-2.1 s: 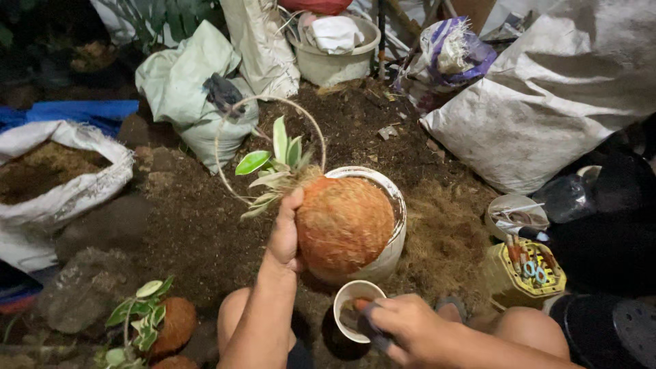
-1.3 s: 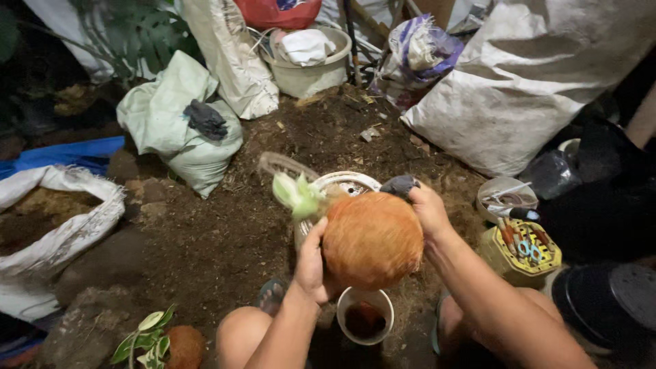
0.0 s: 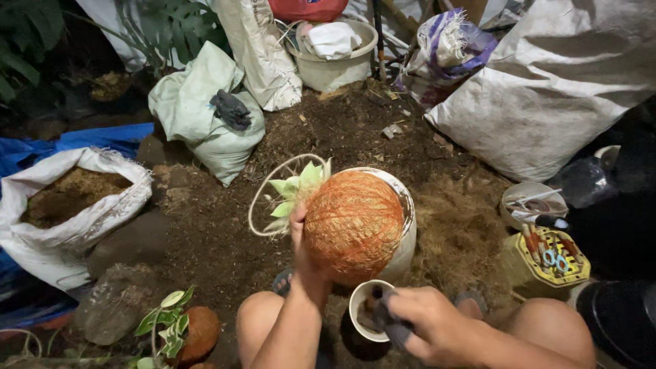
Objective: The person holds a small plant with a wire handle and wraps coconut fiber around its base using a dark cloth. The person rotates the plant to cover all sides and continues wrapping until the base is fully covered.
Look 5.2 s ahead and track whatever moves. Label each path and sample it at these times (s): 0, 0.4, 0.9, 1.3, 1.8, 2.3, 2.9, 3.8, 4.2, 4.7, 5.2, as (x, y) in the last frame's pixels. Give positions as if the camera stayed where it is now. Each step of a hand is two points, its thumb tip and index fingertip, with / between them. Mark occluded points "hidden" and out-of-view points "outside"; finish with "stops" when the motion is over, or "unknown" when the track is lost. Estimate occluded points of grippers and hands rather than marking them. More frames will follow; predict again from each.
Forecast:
plant in orange coconut fiber ball with loop handle: (344, 219) (368, 249) (337, 228) (357, 250) (349, 241) (355, 250) (356, 241) (363, 251) (359, 250) (365, 248) (377, 268)
dark gray cloth: (392, 318) (394, 179) (398, 333) (382, 198) (424, 321) (426, 311) (429, 299) (424, 308) (422, 311) (413, 249) (406, 201)
left hand: (309, 205)/(335, 195) (332, 216)/(364, 212) (299, 201)/(339, 193) (324, 212)/(359, 211) (317, 212)/(352, 209) (320, 214)/(358, 206) (324, 210)/(357, 204) (325, 228)/(363, 215) (330, 229)/(369, 213) (335, 227)/(371, 214) (356, 253)/(373, 225)
right hand: (397, 325)/(398, 317) (391, 191)/(385, 192) (406, 340)/(407, 331) (375, 212)/(367, 208) (429, 333)/(427, 311) (372, 282)/(363, 256) (434, 316)/(424, 299) (375, 297)/(369, 284) (428, 317)/(425, 308) (372, 319)/(365, 293) (402, 212)/(390, 207)

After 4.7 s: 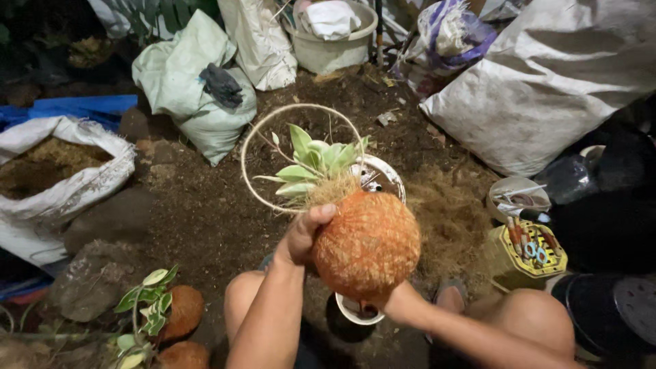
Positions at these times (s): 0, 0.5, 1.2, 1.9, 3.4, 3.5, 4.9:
plant in orange coconut fiber ball with loop handle: (359, 231) (370, 251) (356, 232) (386, 224) (369, 246) (367, 238) (379, 239)
dark gray cloth: (407, 233) (401, 185) (439, 243) (446, 188) hidden hidden hidden
left hand: (330, 208)/(366, 196) (349, 235)/(367, 208) (330, 241)/(351, 190) (363, 221)/(364, 192) (358, 221)/(365, 205) (354, 214)/(357, 198) (371, 220)/(373, 204)
right hand: (360, 301)/(354, 275) (397, 196)/(384, 191) (431, 249)/(423, 243) (445, 187)/(432, 184) (386, 218)/(378, 211) (374, 255)/(370, 243) (390, 214)/(382, 210)

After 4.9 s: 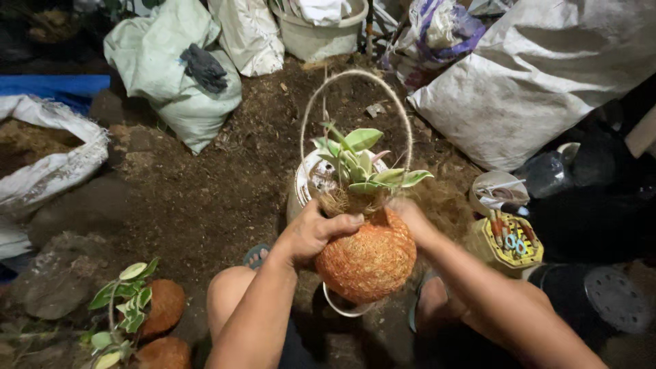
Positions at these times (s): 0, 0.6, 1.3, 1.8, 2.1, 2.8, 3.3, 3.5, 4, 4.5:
plant in orange coconut fiber ball with loop handle: (365, 240) (363, 242) (356, 238) (343, 217) (354, 243) (352, 242) (375, 275) (393, 315) (395, 360) (375, 350)
dark gray cloth: hidden (396, 196) (400, 206) (368, 301) (397, 224) (398, 314) (421, 214) (431, 242) (420, 279) (434, 265)
left hand: (358, 221)/(359, 204) (362, 221)/(359, 206) (349, 212)/(356, 197) (317, 194)/(339, 181) (334, 226)/(350, 202) (327, 233)/(341, 229) (369, 257)/(371, 249) (391, 290)/(383, 293) (402, 351)/(387, 316) (363, 338)/(364, 312)
right hand: (376, 214)/(367, 209) (393, 205)/(380, 199) (395, 212)/(386, 207) (369, 304)/(361, 297) (396, 233)/(387, 227) (400, 316)/(405, 299) (420, 217)/(405, 212) (433, 249)/(422, 231) (418, 279)/(408, 273) (423, 263)/(419, 258)

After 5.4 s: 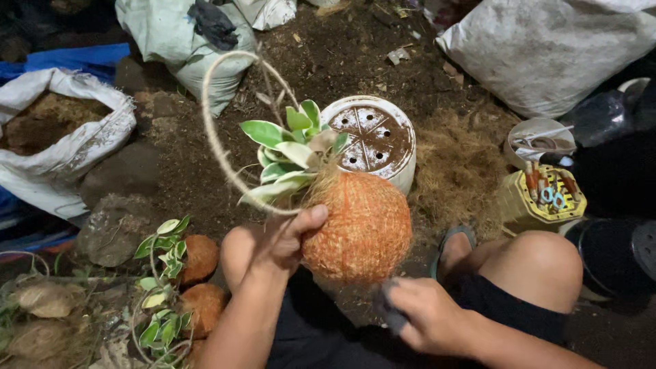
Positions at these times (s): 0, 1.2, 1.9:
plant in orange coconut fiber ball with loop handle: (346, 213) (365, 109) (368, 121)
dark gray cloth: (388, 306) (434, 112) (417, 140)
left hand: (324, 213)/(333, 171) (306, 98)/(349, 84) (303, 119)/(353, 102)
right hand: (387, 312)/(386, 299) (440, 93)/(414, 77) (415, 122)/(410, 95)

